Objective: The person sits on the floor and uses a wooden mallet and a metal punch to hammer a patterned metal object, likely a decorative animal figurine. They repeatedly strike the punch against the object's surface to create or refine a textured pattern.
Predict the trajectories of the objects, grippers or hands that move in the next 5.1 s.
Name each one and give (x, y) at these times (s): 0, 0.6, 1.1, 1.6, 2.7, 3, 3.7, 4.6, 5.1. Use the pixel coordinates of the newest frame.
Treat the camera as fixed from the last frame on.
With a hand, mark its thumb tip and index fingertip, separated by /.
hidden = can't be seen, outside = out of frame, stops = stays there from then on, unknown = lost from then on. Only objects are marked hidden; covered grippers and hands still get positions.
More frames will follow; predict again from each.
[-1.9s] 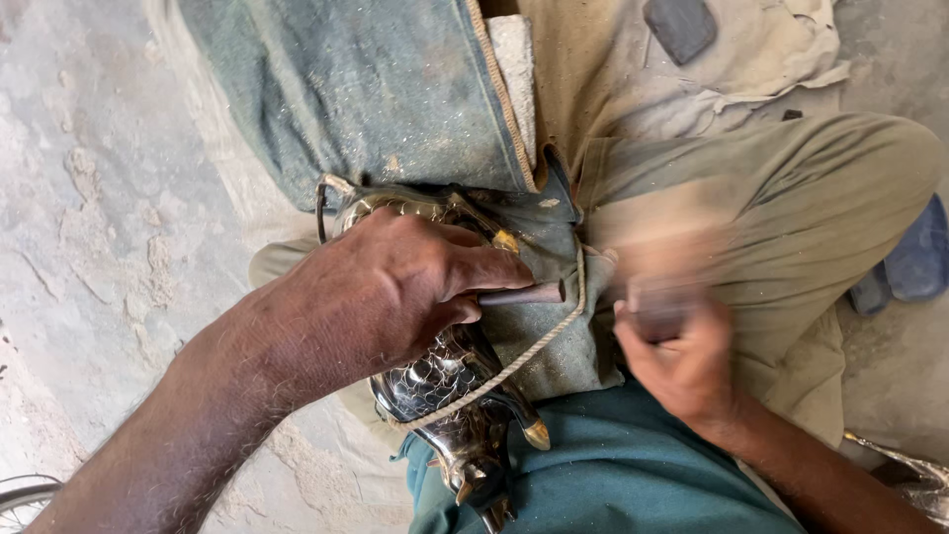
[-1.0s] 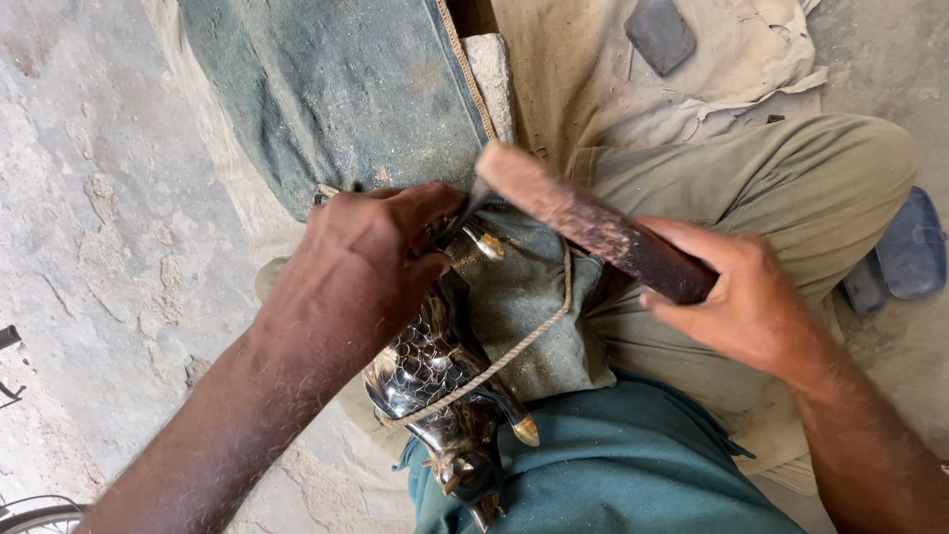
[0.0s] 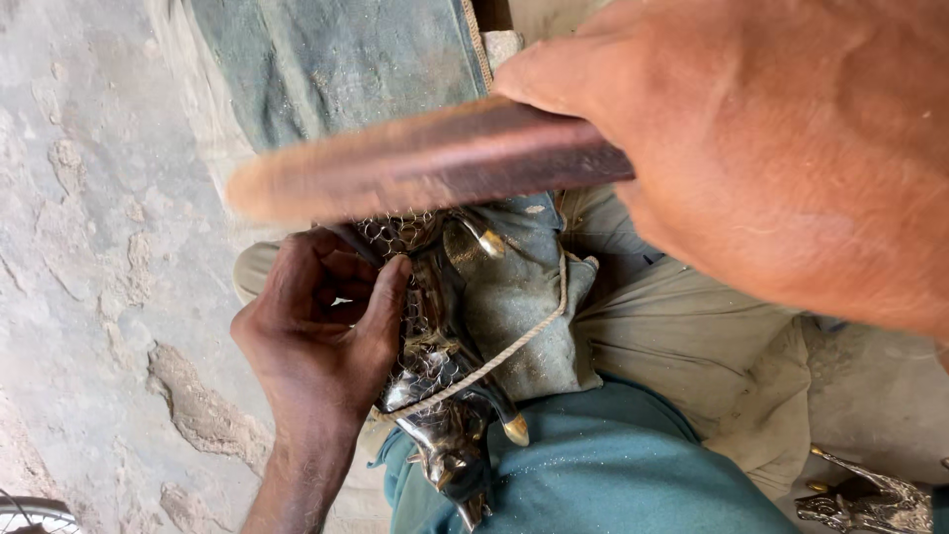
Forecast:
wooden mallet stick: (474, 156) (758, 71) (665, 116) (589, 259) (379, 113) (496, 246) (669, 74) (767, 220) (681, 156)
metal punch: (363, 249) (395, 241) (426, 229) (486, 264) (366, 280) (330, 311) (229, 401) (342, 266) (370, 261)
left hand: (399, 266)/(365, 262) (414, 275)/(393, 229) (425, 277)/(418, 218) (462, 283)/(497, 253) (405, 299)/(361, 271) (403, 303)/(362, 270) (305, 365)/(265, 358) (364, 301)/(352, 268) (384, 308)/(370, 244)
right hand: (593, 170)/(525, 83) (674, 132)/(704, 71) (654, 234)/(661, 143) (612, 329)/(625, 268) (522, 183)/(476, 64) (497, 209)/(394, 119) (675, 204)/(697, 136) (624, 351)/(635, 260) (631, 290)/(642, 231)

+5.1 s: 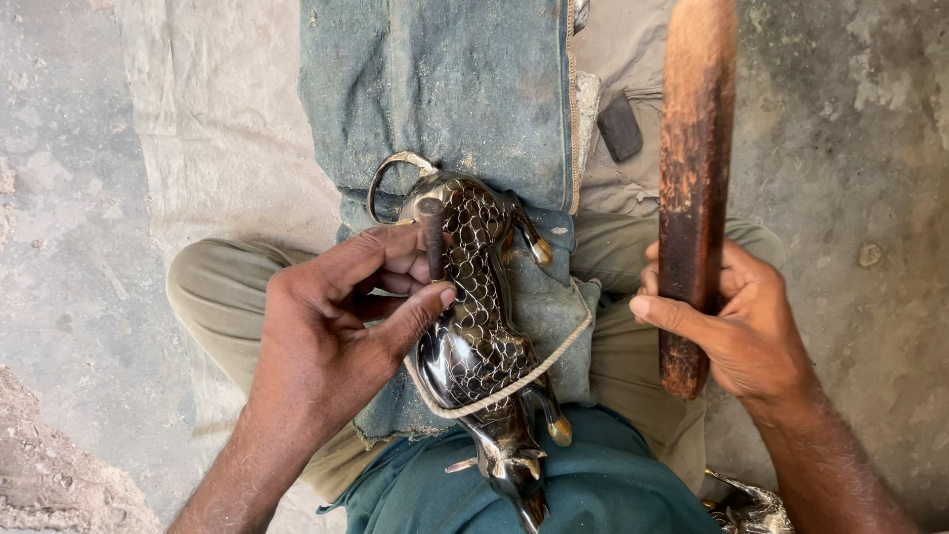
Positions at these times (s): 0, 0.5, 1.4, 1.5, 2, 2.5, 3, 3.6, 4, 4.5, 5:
wooden mallet stick: (694, 200) (698, 188) (427, 44) (453, 116) (558, 145) (602, 188) (635, 246) (657, 335) (746, 322) (734, 174) (629, 87)
metal punch: (434, 252) (440, 251) (391, 264) (397, 265) (434, 239) (474, 234) (501, 249) (535, 280) (531, 288) (500, 244) (443, 241)
left hand: (444, 301)/(436, 236) (447, 295)/(441, 228) (435, 291)/(395, 279) (436, 289)/(395, 279) (455, 286)/(422, 215) (481, 287)/(470, 227) (493, 282)/(500, 234) (510, 306)/(563, 257) (508, 311)/(554, 270) (493, 287)/(507, 227) (451, 292)/(437, 225)
right hand: (645, 305)/(652, 258) (652, 306)/(666, 255) (576, 114)/outside (576, 118)/(522, 12) (643, 154)/(606, 118) (663, 236)/(629, 169) (668, 312)/(676, 236) (612, 398)/(638, 371) (629, 376)/(645, 358) (652, 292)/(657, 248) (643, 199)/(627, 127)

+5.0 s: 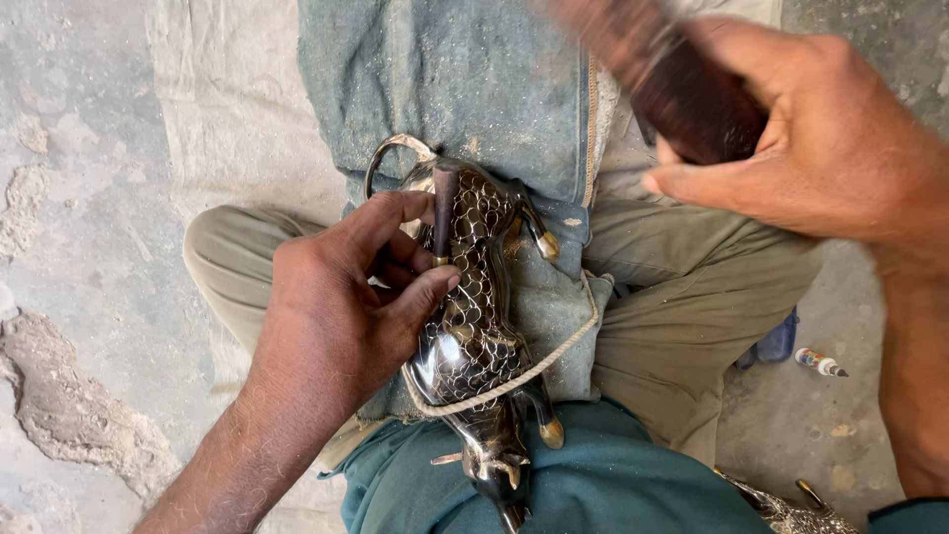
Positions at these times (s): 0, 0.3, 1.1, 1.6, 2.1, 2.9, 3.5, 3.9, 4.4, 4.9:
wooden mallet stick: (660, 67) (546, 132) (541, 69) (852, 139) (809, 248) (683, 399) (717, 390) (794, 438) (885, 320) (833, 135)
metal punch: (442, 230) (418, 239) (416, 244) (456, 248) (517, 277) (506, 342) (531, 307) (520, 326) (510, 277) (479, 239)
left hand: (447, 285)/(437, 213) (443, 283)/(411, 225) (440, 290)/(414, 233) (451, 308)/(451, 234) (484, 319)/(536, 249) (474, 334)/(556, 343) (486, 332)/(563, 296) (489, 331)/(556, 328) (489, 302)/(545, 261) (460, 299)/(478, 224)
right hand: (665, 195)/(654, 112) (642, 148)/(590, 72) (674, 158)/(585, 102) (765, 197)/(808, 93) (692, 364)/(716, 302) (663, 422)/(704, 395) (656, 425)/(699, 399) (662, 423)/(708, 389) (693, 379)/(733, 328) (735, 281)/(748, 209)

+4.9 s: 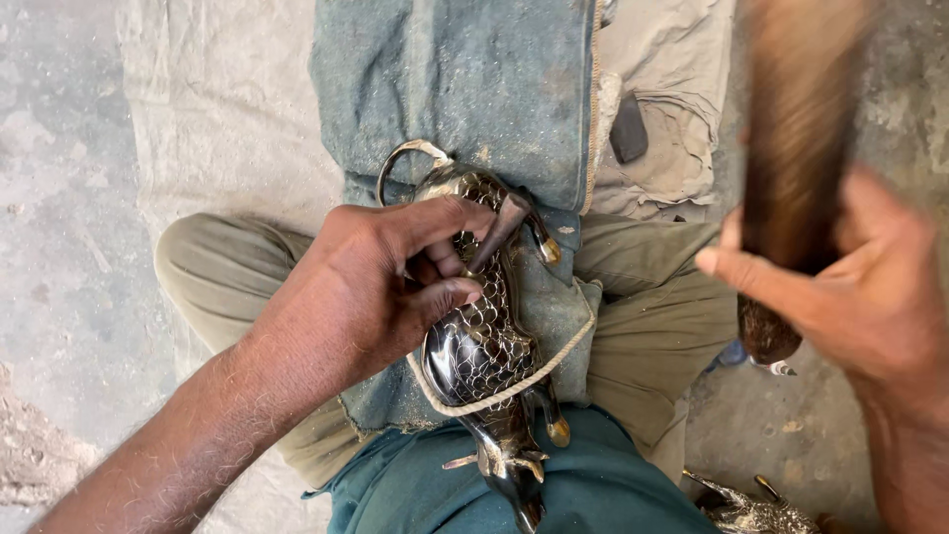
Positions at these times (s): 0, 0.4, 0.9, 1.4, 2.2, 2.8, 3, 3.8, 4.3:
wooden mallet stick: (796, 156) (588, 159) (529, 107) (733, 34) (726, 190) (795, 242) (837, 341) (835, 331) (841, 359)
metal punch: (491, 243) (441, 244) (407, 252) (374, 239) (483, 250) (509, 273) (515, 301) (516, 264) (521, 293)
left hand: (472, 302)/(489, 229) (449, 295)/(438, 228) (437, 293)/(408, 245) (415, 278)/(379, 234) (467, 301)/(497, 216) (489, 313)/(536, 252) (485, 323)/(552, 282) (486, 303)/(532, 240) (476, 313)/(548, 273)
right hand: (716, 284)/(725, 219) (676, 217)/(621, 119) (658, 151)/(604, 91) (703, 110)/(731, 9) (699, 310)/(721, 255) (699, 370)/(721, 329) (686, 397)/(723, 366) (698, 411)/(733, 352) (663, 392)/(700, 355)

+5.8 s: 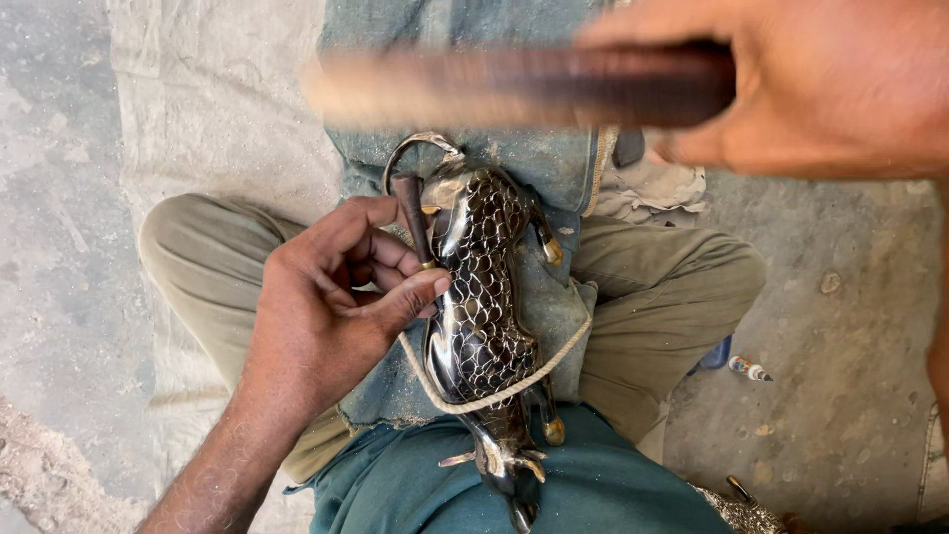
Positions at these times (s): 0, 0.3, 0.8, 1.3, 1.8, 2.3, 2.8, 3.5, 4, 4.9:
wooden mallet stick: (541, 89) (539, 69) (580, 154) (728, 223) (647, 324) (667, 364) (609, 345) (651, 285) (700, 265) (695, 243)
metal punch: (420, 234) (407, 235) (409, 240) (458, 245) (560, 314) (558, 326) (565, 323) (543, 291) (545, 290) (534, 275)
left hand: (435, 285)/(422, 222) (438, 278)/(406, 214) (440, 278)/(403, 236) (453, 303)/(450, 269) (539, 330)/(599, 302) (526, 340)/(590, 323) (544, 323)/(622, 327) (524, 304)/(566, 272) (534, 326)/(585, 270) (498, 322)/(544, 255)
right hand: (649, 165)/(578, 89) (637, 69)/(638, 121) (697, 178)/(701, 96) (662, 294)/(681, 233) (584, 358)/(606, 333) (582, 353)/(612, 333) (582, 351)/(602, 332) (620, 335)/(634, 300) (634, 328)/(645, 296) (654, 342)/(648, 299)

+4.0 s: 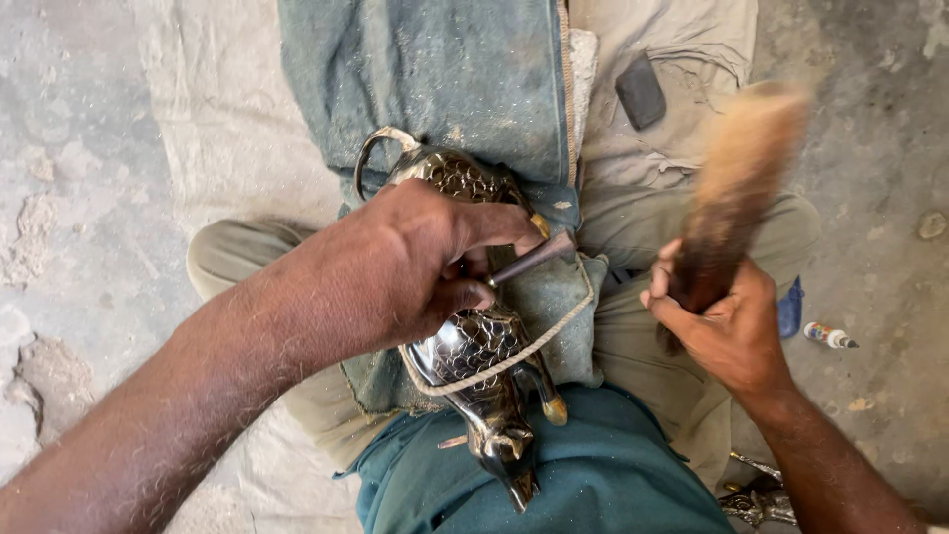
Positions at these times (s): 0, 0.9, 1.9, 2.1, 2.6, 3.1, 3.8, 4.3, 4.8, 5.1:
wooden mallet stick: (727, 223) (716, 198) (639, 161) (706, 106) (537, 108) (491, 132) (685, 43) (620, 64) (732, 102) (747, 108)
metal punch: (519, 266) (513, 253) (429, 253) (413, 261) (394, 271) (403, 273) (431, 247) (444, 246) (454, 242) (452, 239)
left hand: (512, 303)/(559, 241) (480, 303)/(523, 231) (448, 302)/(435, 238) (452, 297)/(423, 274) (437, 292)/(392, 283) (444, 293)/(402, 267) (460, 284)/(422, 227) (466, 298)/(440, 231) (468, 292)/(447, 229) (461, 299)/(448, 238)
right hand: (660, 300)/(667, 264) (681, 312)/(668, 267) (694, 241)/(693, 174) (684, 218)/(698, 155) (711, 135)/(658, 25) (667, 143)/(619, 44) (621, 109)/(597, 20) (653, 163)/(609, 107) (683, 163)/(688, 101) (689, 148)/(717, 98)

